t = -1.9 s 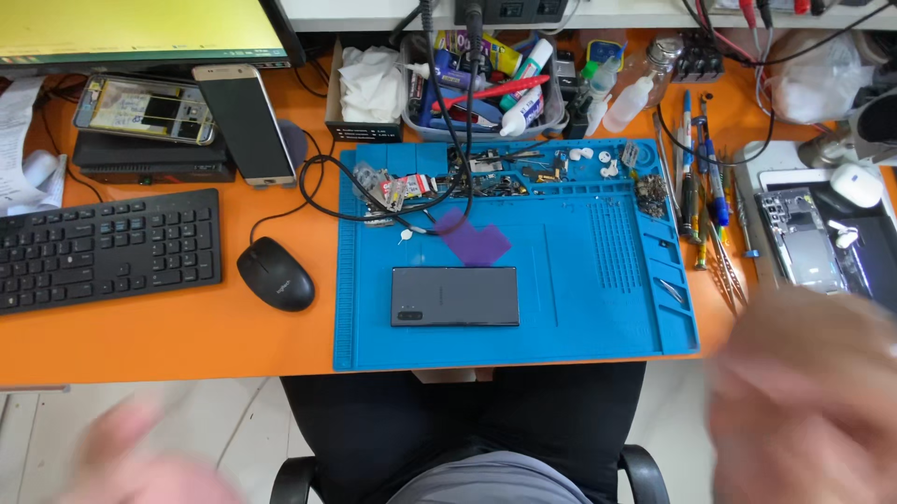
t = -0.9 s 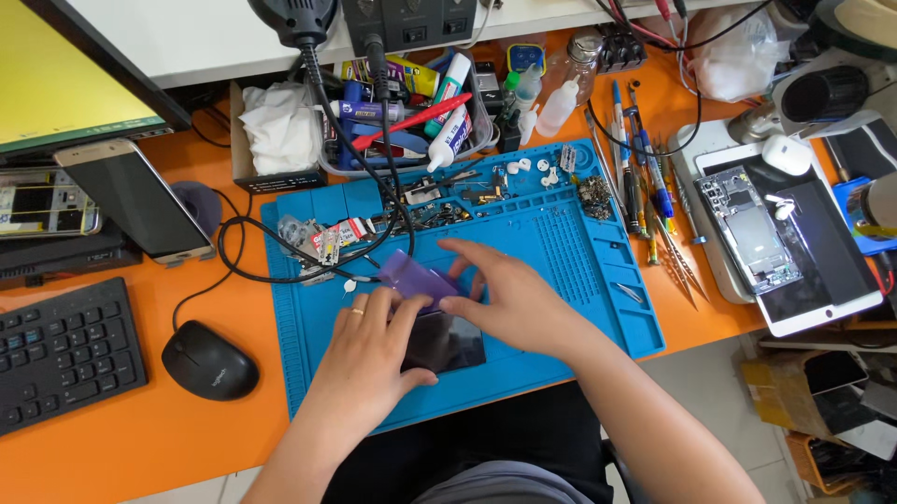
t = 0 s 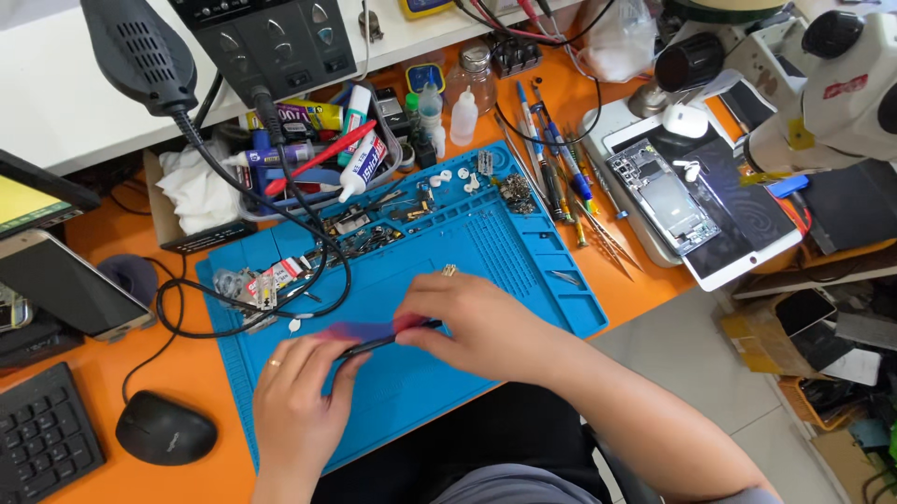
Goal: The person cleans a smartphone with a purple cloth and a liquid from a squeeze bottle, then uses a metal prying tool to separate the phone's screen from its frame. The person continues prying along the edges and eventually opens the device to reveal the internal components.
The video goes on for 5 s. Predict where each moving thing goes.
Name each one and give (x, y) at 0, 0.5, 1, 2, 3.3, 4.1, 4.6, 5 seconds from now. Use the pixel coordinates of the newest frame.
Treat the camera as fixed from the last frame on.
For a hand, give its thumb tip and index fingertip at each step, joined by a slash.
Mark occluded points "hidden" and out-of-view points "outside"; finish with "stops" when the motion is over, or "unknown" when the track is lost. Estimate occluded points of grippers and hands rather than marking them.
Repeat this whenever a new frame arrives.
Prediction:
dark smartphone: (373, 343) (351, 323) (361, 315) (368, 319) (382, 331) (370, 330) (361, 331) (363, 330)
purple plastic sheet: (367, 330) (336, 305) (347, 294) (385, 314) (402, 295) (386, 292) (369, 292) (372, 291)
translucent squeeze bottle with needle tip: (464, 116) (464, 116) (464, 116) (464, 116) (464, 116) (459, 121) (464, 303) (467, 302)
left hand: (363, 352)/(355, 340) (362, 336)/(370, 331) (374, 346)/(376, 316) (373, 349)/(372, 316) (369, 343)/(354, 331) stops
right hand: (399, 337)/(401, 336) (401, 305)/(394, 310) (394, 305)/(403, 301) (415, 299)/(413, 306) (573, 263)/(573, 271) (458, 128)/(469, 102) (460, 326)/(444, 280) (463, 323)/(446, 288)

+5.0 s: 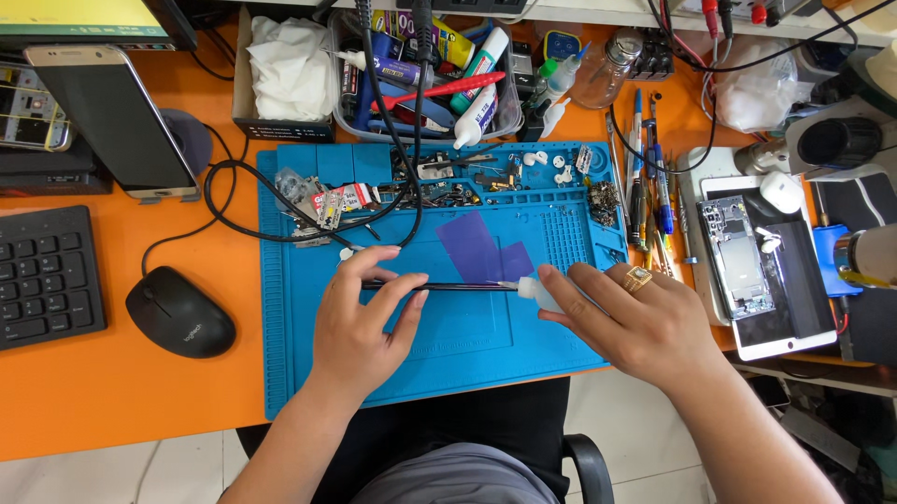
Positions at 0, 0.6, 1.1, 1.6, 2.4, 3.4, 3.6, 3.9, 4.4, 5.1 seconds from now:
dark smartphone: (440, 286) (437, 285) (445, 286) (442, 286) (427, 289) (442, 289) (442, 290) (445, 295) (445, 298) (456, 304)
purple plastic sheet: (484, 252) (481, 250) (484, 256) (478, 255) (486, 311) (507, 303) (510, 308) (528, 306) (518, 320) (546, 326)
translucent squeeze bottle with needle tip: (555, 294) (555, 293) (652, 175) (573, 105) stops
left hand: (423, 292)/(423, 276) (422, 291)/(422, 275) (424, 290)/(426, 276) (423, 290)/(432, 270) (430, 289)/(431, 280) (427, 287)/(430, 283) (424, 287)/(429, 283) (427, 290)/(432, 286) (429, 294)/(435, 287) (432, 298)/(441, 290)
right hand: (537, 312)/(545, 274) (541, 310)/(547, 274) (641, 189)/(650, 167) (581, 129)/(608, 96) (494, 288)/(495, 296) (506, 297)/(517, 307) (506, 305)/(522, 310) (509, 310)/(533, 319) (516, 312)/(529, 323) (528, 325)/(557, 335)

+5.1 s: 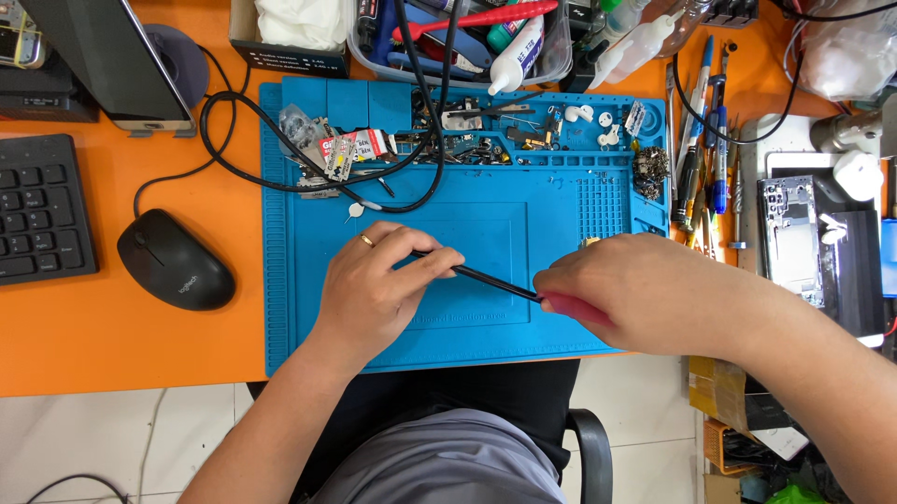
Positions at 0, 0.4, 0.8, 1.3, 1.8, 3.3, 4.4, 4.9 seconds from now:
dark smartphone: (474, 274) (471, 275) (454, 268) (451, 264) (460, 268) (451, 269) (452, 267) (462, 273)
purple plastic sheet: (572, 307) (537, 320) (508, 283) (485, 285) (513, 295) (522, 301) (542, 303) (574, 318)
left hand: (448, 265)/(459, 258) (450, 268)/(459, 259) (452, 268)/(452, 251) (451, 263)/(446, 257) (446, 258)/(443, 253) (508, 294)/(508, 291) (503, 275)/(500, 276) (505, 284)/(499, 278)
right hand: (551, 304)/(583, 317) (536, 303)/(539, 302) (491, 289)/(509, 280) (494, 276)/(493, 274) (523, 287)/(535, 285) (525, 305)/(548, 299) (529, 299)/(545, 297) (561, 314)/(566, 316)

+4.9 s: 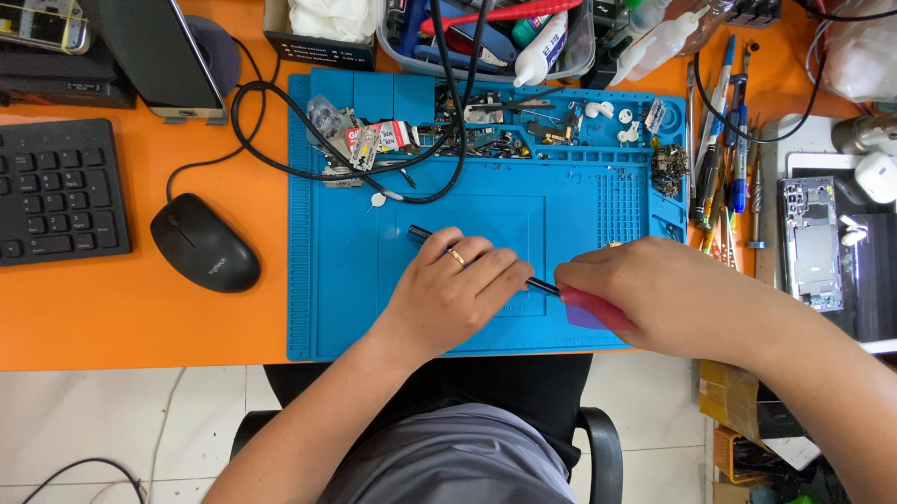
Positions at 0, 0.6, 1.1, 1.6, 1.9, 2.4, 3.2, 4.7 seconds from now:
purple plastic sheet: (593, 309) (581, 274) (606, 270) (605, 263) (608, 247) (595, 234) (599, 248) (528, 313)
translucent squeeze bottle with needle tip: (662, 45) (662, 45) (662, 45) (656, 47) (737, 172) (651, 297) (695, 278) (665, 44)
left hand: (526, 273)/(520, 267) (524, 271)/(529, 261) (526, 263)/(525, 265) (528, 267)/(531, 262) (518, 254)/(530, 257) (521, 261)/(529, 258) (527, 267)/(533, 262) (522, 277)/(533, 273)
right hand: (580, 304)/(584, 307) (577, 280)/(569, 281) (622, 290)/(596, 266) (664, 57)/(688, 33) (724, 187)/(760, 164) (635, 311)/(643, 268) (695, 286)/(701, 245) (565, 298)/(559, 291)

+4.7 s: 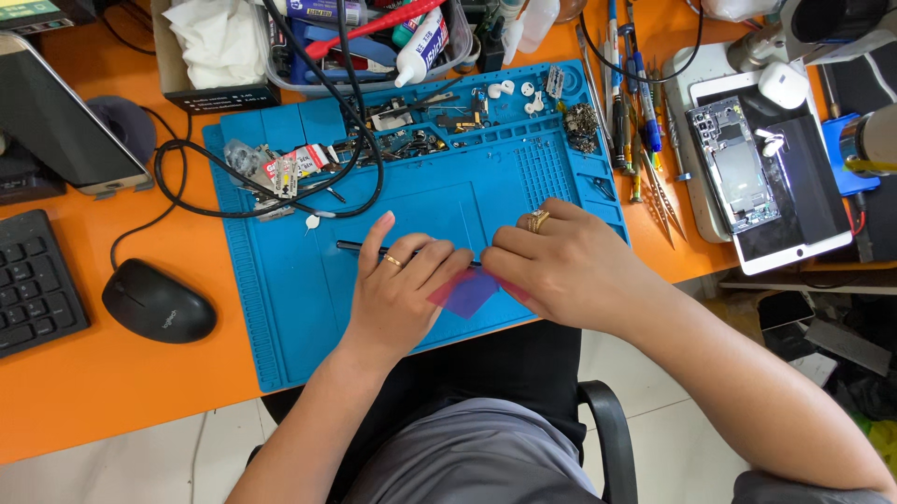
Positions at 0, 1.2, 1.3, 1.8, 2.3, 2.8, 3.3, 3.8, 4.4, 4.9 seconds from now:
purple plastic sheet: (469, 293) (549, 279) (560, 272) (527, 274) (524, 260) (540, 287) (547, 282) (546, 288) (540, 275) (533, 281)
left hand: (459, 261)/(465, 254) (481, 260)/(479, 242) (484, 261)/(483, 244) (472, 259)/(481, 246) (477, 254)/(476, 248) (476, 254)/(477, 251) (474, 255)/(476, 254) (481, 253)/(478, 249) (488, 259)/(487, 249) (481, 245)/(483, 231)
right hand: (500, 270)/(493, 265) (518, 274)/(511, 271) (524, 269)/(520, 268) (514, 267)/(509, 272) (513, 255)/(509, 263) (521, 265)/(516, 256) (515, 260)/(514, 268) (511, 263)/(512, 267) (525, 268)/(518, 261) (513, 269)/(511, 262)

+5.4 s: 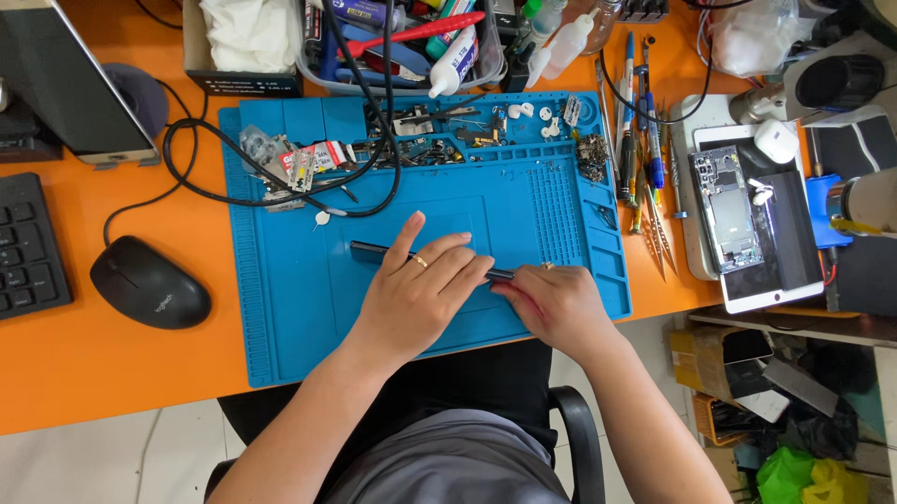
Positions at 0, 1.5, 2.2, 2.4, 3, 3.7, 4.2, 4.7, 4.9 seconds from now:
dark smartphone: (432, 263) (437, 283) (447, 258) (417, 236) (399, 227) (409, 231) (411, 232) (414, 255) (418, 256)
purple plastic sheet: (520, 297) (539, 288) (544, 244) (465, 233) (476, 170) (469, 163) (473, 165) (479, 231) (514, 247)
translucent squeeze bottle with needle tip: (566, 46) (566, 46) (566, 46) (566, 46) (678, 155) (538, 230) (546, 234) (579, 65) (570, 56)
left hand: (488, 272)/(483, 261) (471, 325)/(487, 257) (479, 295)/(470, 209) (473, 265)/(407, 186) (456, 232)/(383, 165) (462, 243)/(385, 166) (464, 249)/(389, 167) (476, 269)/(405, 191) (477, 275)/(434, 200)
right hand: (503, 284)/(510, 293) (505, 309)/(516, 342) (597, 235)/(548, 241) (594, 84)/(615, 48) (633, 176)/(674, 115) (525, 255)/(523, 207) (540, 256)/(542, 202) (568, 65)/(592, 37) (590, 69)/(612, 31)

